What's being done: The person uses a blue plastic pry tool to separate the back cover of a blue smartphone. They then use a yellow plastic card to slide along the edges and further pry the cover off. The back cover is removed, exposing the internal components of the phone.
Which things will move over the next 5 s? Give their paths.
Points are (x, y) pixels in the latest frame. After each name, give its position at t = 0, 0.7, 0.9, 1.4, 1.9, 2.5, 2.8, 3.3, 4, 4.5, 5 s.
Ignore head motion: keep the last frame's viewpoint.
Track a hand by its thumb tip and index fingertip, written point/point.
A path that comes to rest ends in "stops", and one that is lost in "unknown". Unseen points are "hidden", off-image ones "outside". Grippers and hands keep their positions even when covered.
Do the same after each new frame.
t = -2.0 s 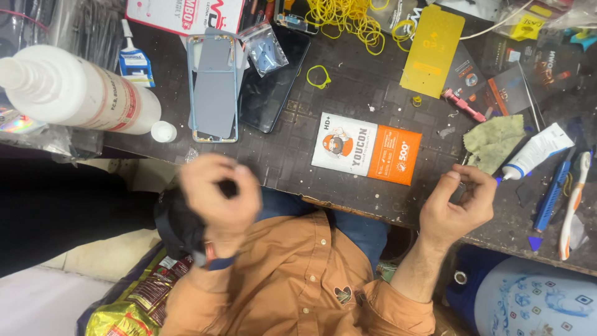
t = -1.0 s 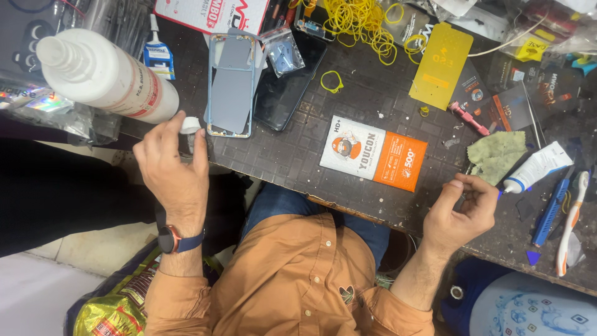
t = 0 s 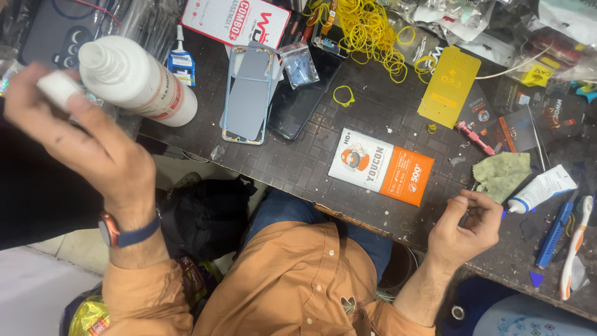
small white bottle cap: (59, 89) (90, 53) (86, 58) (87, 55) (85, 57) (92, 56) hidden hidden hidden hidden hidden
left hand: (80, 108)/(46, 77) (115, 85)/(94, 59) (119, 85)/(90, 61) (117, 82)/(93, 64) (114, 79)/(98, 61) (115, 70)/(105, 51) (132, 74)/(132, 63) (255, 139)/(240, 117) (403, 188)/(410, 155) (391, 202)/(412, 178) (396, 195)/(401, 185)
right hand: (463, 197)/(465, 197) (465, 196)/(467, 197) (464, 196)/(466, 198) (464, 197)/(466, 199) (465, 198)/(467, 200) (463, 197)/(467, 196) (462, 199)/(466, 197) (454, 196)/(458, 192) (434, 190)/(439, 185) (395, 199)/(419, 162) (408, 196)/(425, 166)

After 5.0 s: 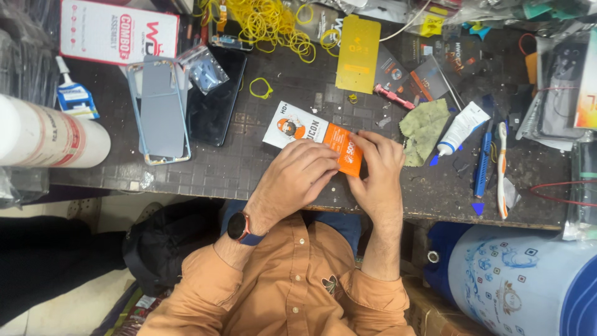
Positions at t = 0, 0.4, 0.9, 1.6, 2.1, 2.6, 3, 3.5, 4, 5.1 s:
white and orange YOUCON packet: (313, 139) (315, 142) (314, 141) (317, 142) (314, 140) (328, 138) stops
blue smartphone: (216, 101) (216, 101) (217, 95) (188, 58) (208, 82) (294, 143) (318, 213) (308, 190) (323, 219) (319, 228)
left hand: (332, 175)/(333, 164) (258, 133)/(245, 116) (219, 123)/(211, 101) (173, 105)/(166, 82) (185, 126)/(201, 108) (248, 156)/(264, 141) (297, 182)/(308, 182) (264, 158)/(331, 146) (296, 187)/(351, 183) (313, 211)/(343, 195)
right hand: (349, 169)/(354, 136) (365, 164)/(352, 135) (368, 162)/(352, 136) (369, 166)/(352, 137) (370, 165)/(350, 136) (372, 153)/(384, 128) (358, 201)/(358, 183) (335, 218)/(348, 206) (359, 205)/(371, 202) (337, 200)/(343, 202)

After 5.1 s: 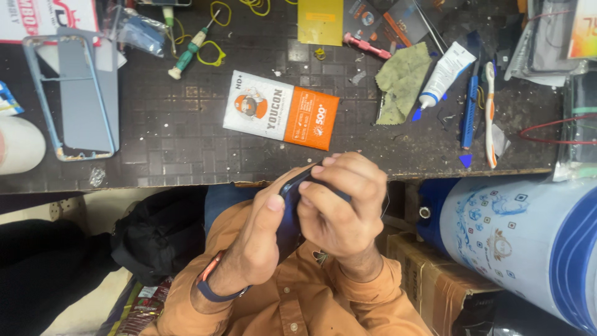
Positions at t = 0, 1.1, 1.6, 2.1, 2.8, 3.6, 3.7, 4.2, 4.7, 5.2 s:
blue smartphone: (291, 210) (286, 208) (283, 207) (273, 204) (264, 205) (294, 142) stops
blue utility knife pry tool: (469, 107) (469, 107) (469, 107) (470, 106) (568, 114) (389, 65) (377, 68) (416, 103) (402, 109) (401, 110)
green cleaning cloth: (402, 82) (402, 82) (422, 49) stops
left hand: (275, 198)/(313, 171) (260, 185)/(309, 169) (254, 182)/(307, 168) (236, 177)/(299, 163) (220, 182)/(286, 161) (258, 98)/(322, 105) (260, 97)/(321, 106) (258, 100)/(320, 109) stops
right hand: (301, 182)/(306, 185) (380, 124)/(388, 110) (401, 91)/(404, 72) (461, 125)/(480, 125) (577, 123)/(582, 114) (394, 71)/(390, 56) (380, 74)/(384, 63) (392, 96)/(402, 91) (355, 99)/(376, 94) (351, 103)/(373, 96)

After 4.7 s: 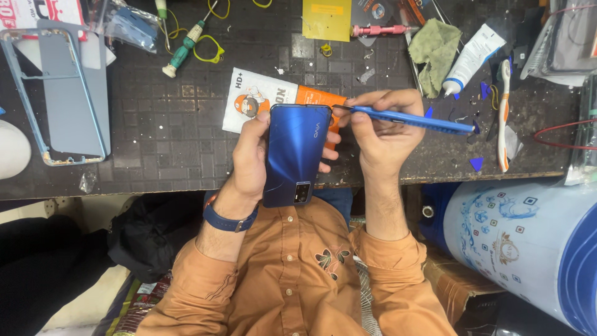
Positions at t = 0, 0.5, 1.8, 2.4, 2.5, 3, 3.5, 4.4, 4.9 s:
blue utility knife pry tool: (410, 119) (409, 121) (395, 146) (411, 117) (410, 104) (404, 101) (405, 98) (395, 85) (394, 90)
right hand: (360, 107)/(383, 102) (355, 111)/(380, 104) (342, 118)/(368, 115) (348, 107)/(370, 100) (350, 103)/(370, 95) (347, 101)/(366, 96) (343, 102)/(360, 97) (343, 101)/(348, 93) (338, 104)/(342, 96)

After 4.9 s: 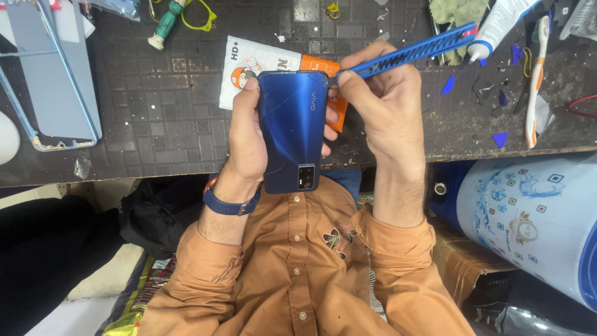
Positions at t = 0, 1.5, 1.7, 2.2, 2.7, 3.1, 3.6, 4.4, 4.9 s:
blue smartphone: (293, 131) (291, 130) (292, 131) (288, 129) (308, 52) (297, 70) (288, 84) (286, 96) (283, 99)
blue utility knife pry tool: (409, 53) (403, 69) (401, 63) (426, 67) (418, 126) (413, 144) (415, 139) (409, 159) (453, 154)
left hand: (246, 76)/(325, 90) (244, 76)/(321, 92) (244, 77)/(324, 91) (229, 74)/(326, 88) outside (324, 102)/(268, 22) (317, 120)/(261, 47) (312, 124)/(256, 65) (305, 120)/(253, 73)
right hand: (343, 74)/(347, 65) (400, 64)/(373, 73) (400, 55)/(373, 70) (415, 67)/(380, 68) (366, 93)/(384, 80) (360, 116)/(374, 104) (351, 130)/(357, 114) (343, 136)/(348, 127) (415, 152)/(404, 131)

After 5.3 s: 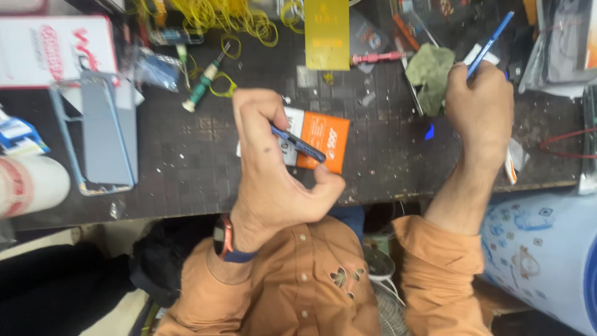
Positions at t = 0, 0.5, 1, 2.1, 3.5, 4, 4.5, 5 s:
blue smartphone: (297, 143) (295, 138) (296, 140) (293, 130) (298, 127) (299, 121) (303, 114) (301, 116)
blue utility knife pry tool: (489, 47) (458, 60) stops
yellow plastic card: (326, 30) (334, 19) (357, 12) (305, 61) (336, 178) (333, 170) (293, 182) (308, 164)
left hand: (315, 161)/(277, 124) (317, 155)/(277, 121) (317, 154)/(277, 120) (316, 140)/(271, 110) (327, 138)/(275, 109) (322, 135)/(278, 101) (312, 127)/(287, 99) (311, 128)/(286, 101)
right hand: (461, 61)/(469, 71) (304, 51)/(356, 16) (360, 13)/outside (383, 68)/outside (358, 145)/(360, 131) (341, 127)/(357, 122) (336, 118)/(355, 122) (334, 117)/(348, 118)

